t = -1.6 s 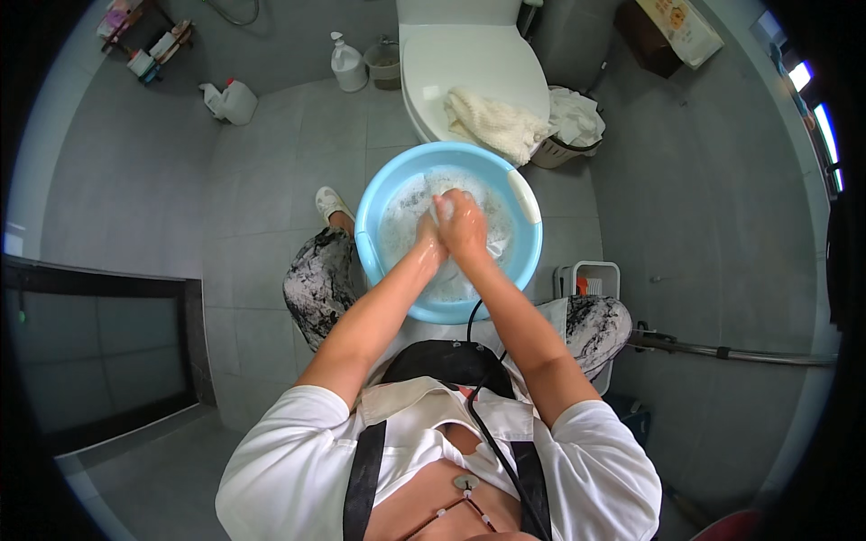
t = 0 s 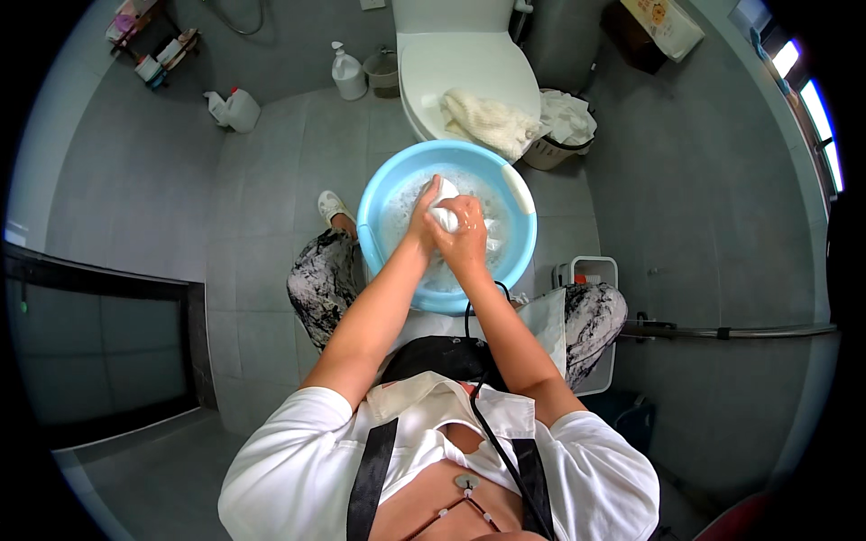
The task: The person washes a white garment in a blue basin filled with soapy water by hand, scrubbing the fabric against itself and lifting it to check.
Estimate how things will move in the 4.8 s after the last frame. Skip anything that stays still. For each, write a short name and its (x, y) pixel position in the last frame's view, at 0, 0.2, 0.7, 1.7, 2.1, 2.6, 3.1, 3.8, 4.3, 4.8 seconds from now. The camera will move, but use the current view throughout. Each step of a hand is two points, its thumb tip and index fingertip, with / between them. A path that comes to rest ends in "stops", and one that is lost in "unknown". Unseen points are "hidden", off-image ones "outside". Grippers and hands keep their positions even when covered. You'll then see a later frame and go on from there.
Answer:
white garment: (448, 216) (457, 227) (452, 230) (448, 249) (451, 221) (452, 217) (445, 227) (450, 235) (447, 217) (453, 225)
left hand: (435, 180)/(452, 183) (443, 182)/(456, 188) (429, 190)/(439, 199) (420, 239)/(427, 231) (412, 198)/(413, 185) (407, 209)/(415, 195) (417, 220)/(423, 196) (413, 221)/(416, 216) (422, 186)/(438, 185) (448, 191)/(461, 193)
right hand: (439, 216)/(450, 195) (464, 191)/(473, 186) (479, 193)/(483, 196) (481, 233)/(479, 230) (494, 190)/(488, 182) (492, 200)/(499, 195) (473, 229)/(470, 200) (488, 220)/(487, 212) (460, 210)/(460, 188) (461, 190)/(464, 189)

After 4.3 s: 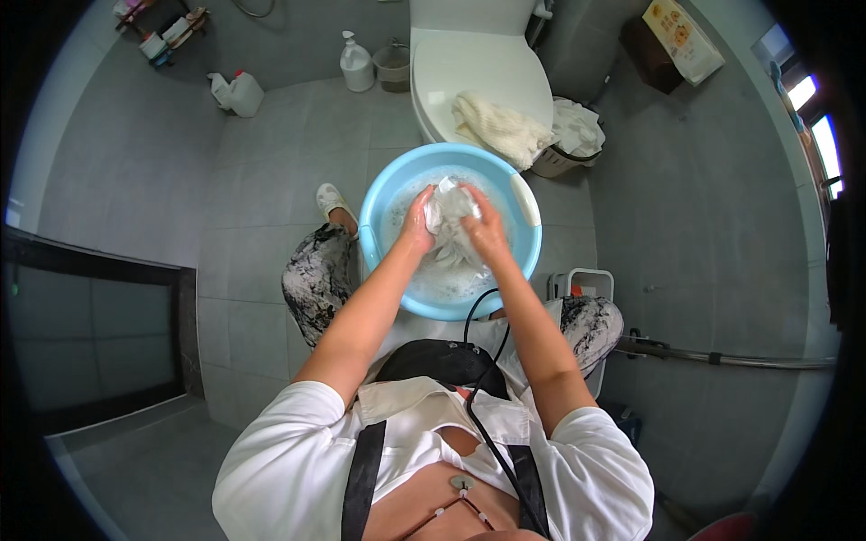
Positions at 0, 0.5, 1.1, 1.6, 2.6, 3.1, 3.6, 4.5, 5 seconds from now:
white garment: (451, 220) (456, 229) (452, 232) (453, 256) (448, 217) (460, 223) (446, 237) (457, 234) (464, 229)
left hand: (427, 187)/(443, 187) (454, 194)/(465, 197) (428, 207)/(417, 197) (430, 247)/(434, 235) (443, 190)/(461, 194) (459, 197)/(475, 204) (435, 240)/(435, 207) (426, 201)/(433, 201) (447, 193)/(466, 193)
right hand: (465, 214)/(466, 192) (467, 195)/(470, 193) (483, 207)/(493, 193) (472, 238)/(467, 229) (442, 213)/(453, 210) (463, 196)/(472, 198) (469, 242)/(467, 216) (489, 216)/(490, 205) (467, 206)/(477, 194)

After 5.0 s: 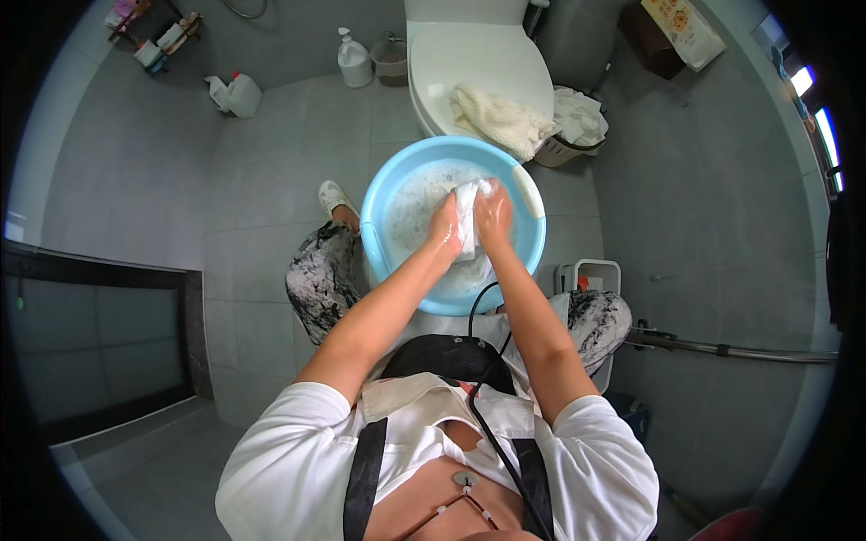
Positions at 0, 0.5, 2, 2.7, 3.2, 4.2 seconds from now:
left hand: (448, 187)/(467, 187) (449, 192)/(460, 198) (449, 193)/(439, 165) (413, 216)/(417, 213) (446, 211)/(438, 195) (421, 219)/(413, 205)
right hand: (468, 200)/(478, 187) (490, 198)/(494, 192) (494, 139)/(489, 137) (505, 237)/(498, 230) (492, 247)/(493, 234) (494, 209)/(495, 186)

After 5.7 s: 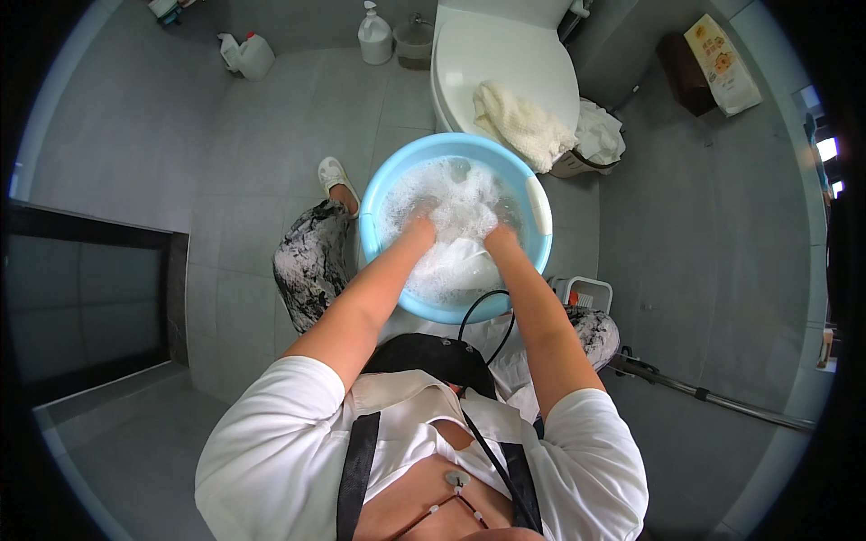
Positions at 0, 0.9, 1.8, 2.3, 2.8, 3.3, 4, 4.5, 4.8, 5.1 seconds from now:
white garment: (459, 252) (458, 213) (461, 223) (455, 255) (467, 231) (470, 218) (463, 219) (459, 232) (454, 242) (451, 249)
left hand: (432, 223)/(436, 207) (451, 172)/(467, 180) (423, 171)/(427, 178) (434, 235)/(434, 229) (444, 205)/(447, 197) (471, 174)/(483, 186) (463, 183)/(481, 193) (432, 191)/(432, 188) (440, 227)/(438, 212) (440, 219)/(436, 214)
right hand: (492, 242)/(493, 240) (455, 208)/(467, 191) (504, 185)/(513, 187) (478, 235)/(484, 231) (495, 206)/(495, 195) (457, 211)/(466, 208) (458, 196)/(466, 197) (490, 204)/(506, 198) (469, 235)/(483, 227) (482, 225)/(490, 222)

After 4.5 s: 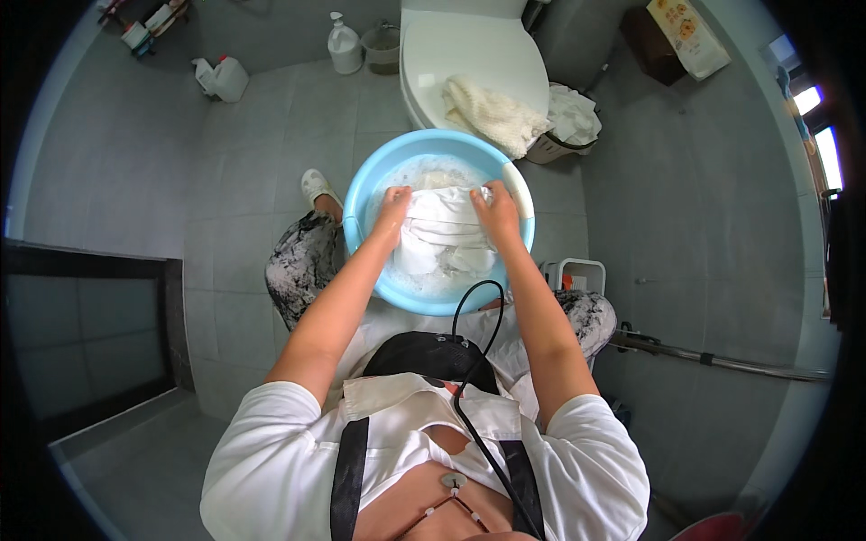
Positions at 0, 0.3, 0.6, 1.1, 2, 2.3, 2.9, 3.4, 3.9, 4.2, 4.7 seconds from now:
white garment: (444, 227) (441, 239) (439, 246) (450, 209) (442, 222) (440, 234) (440, 229) (437, 207) (449, 219) (455, 224) (471, 200)
left hand: (413, 190)/(413, 188) (425, 225)/(422, 211) (425, 217)/(420, 213) (440, 174)/(449, 179) (423, 202)/(411, 184) (425, 234)/(429, 208) (423, 196)/(416, 195) (431, 165)/(446, 172) (450, 177)/(462, 185) (442, 183)/(443, 178) (419, 139)/(425, 145)
right hand: (471, 196)/(487, 189) (455, 230)/(468, 221) (467, 219)/(475, 215) (445, 196)/(458, 183) (467, 204)/(479, 181) (461, 234)/(456, 211) (476, 205)/(476, 202) (428, 201)/(436, 197) (451, 177)/(460, 183) (503, 177)/(491, 184) (561, 126)/(545, 146)

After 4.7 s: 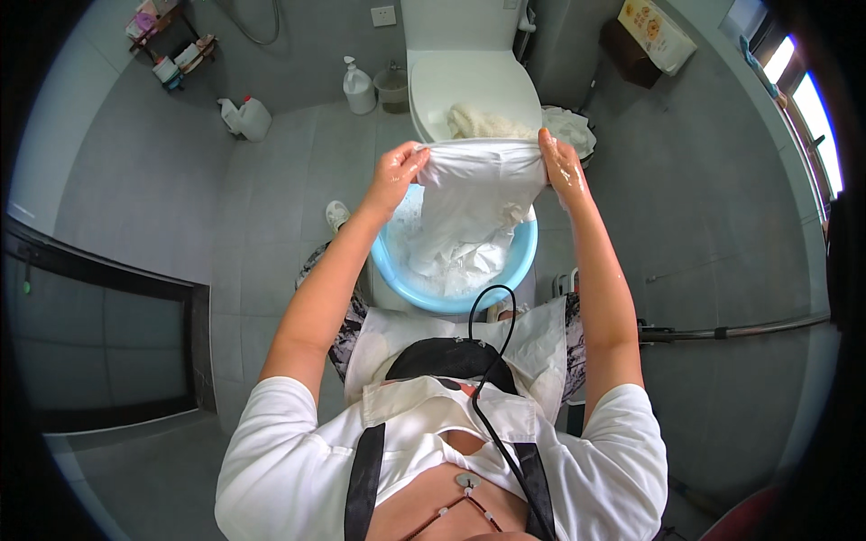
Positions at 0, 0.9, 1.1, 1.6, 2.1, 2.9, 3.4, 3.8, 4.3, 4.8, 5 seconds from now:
white garment: (474, 203) (455, 227) (457, 233) (468, 262) (454, 241) (460, 229) (454, 238) (453, 255) (455, 265) (459, 227) (456, 225)
left hand: (425, 153)/(430, 159) (439, 202)/(431, 181) (442, 239)/(436, 211) (441, 240)/(437, 229) (415, 215)/(420, 210) (449, 192)/(463, 198) (424, 203)/(431, 207) (440, 252)/(444, 231) (434, 241)/(430, 239) (443, 194)/(456, 196) (453, 195)/(467, 200)
right hand: (542, 131)/(533, 152) (492, 202)/(491, 183) (479, 233)/(478, 206) (476, 240)/(478, 233) (491, 213)/(487, 205) (459, 206)/(470, 206) (492, 200)/(499, 205) (467, 247)/(468, 232) (481, 239)/(482, 233) (457, 217)/(469, 209) (448, 218)/(464, 205)

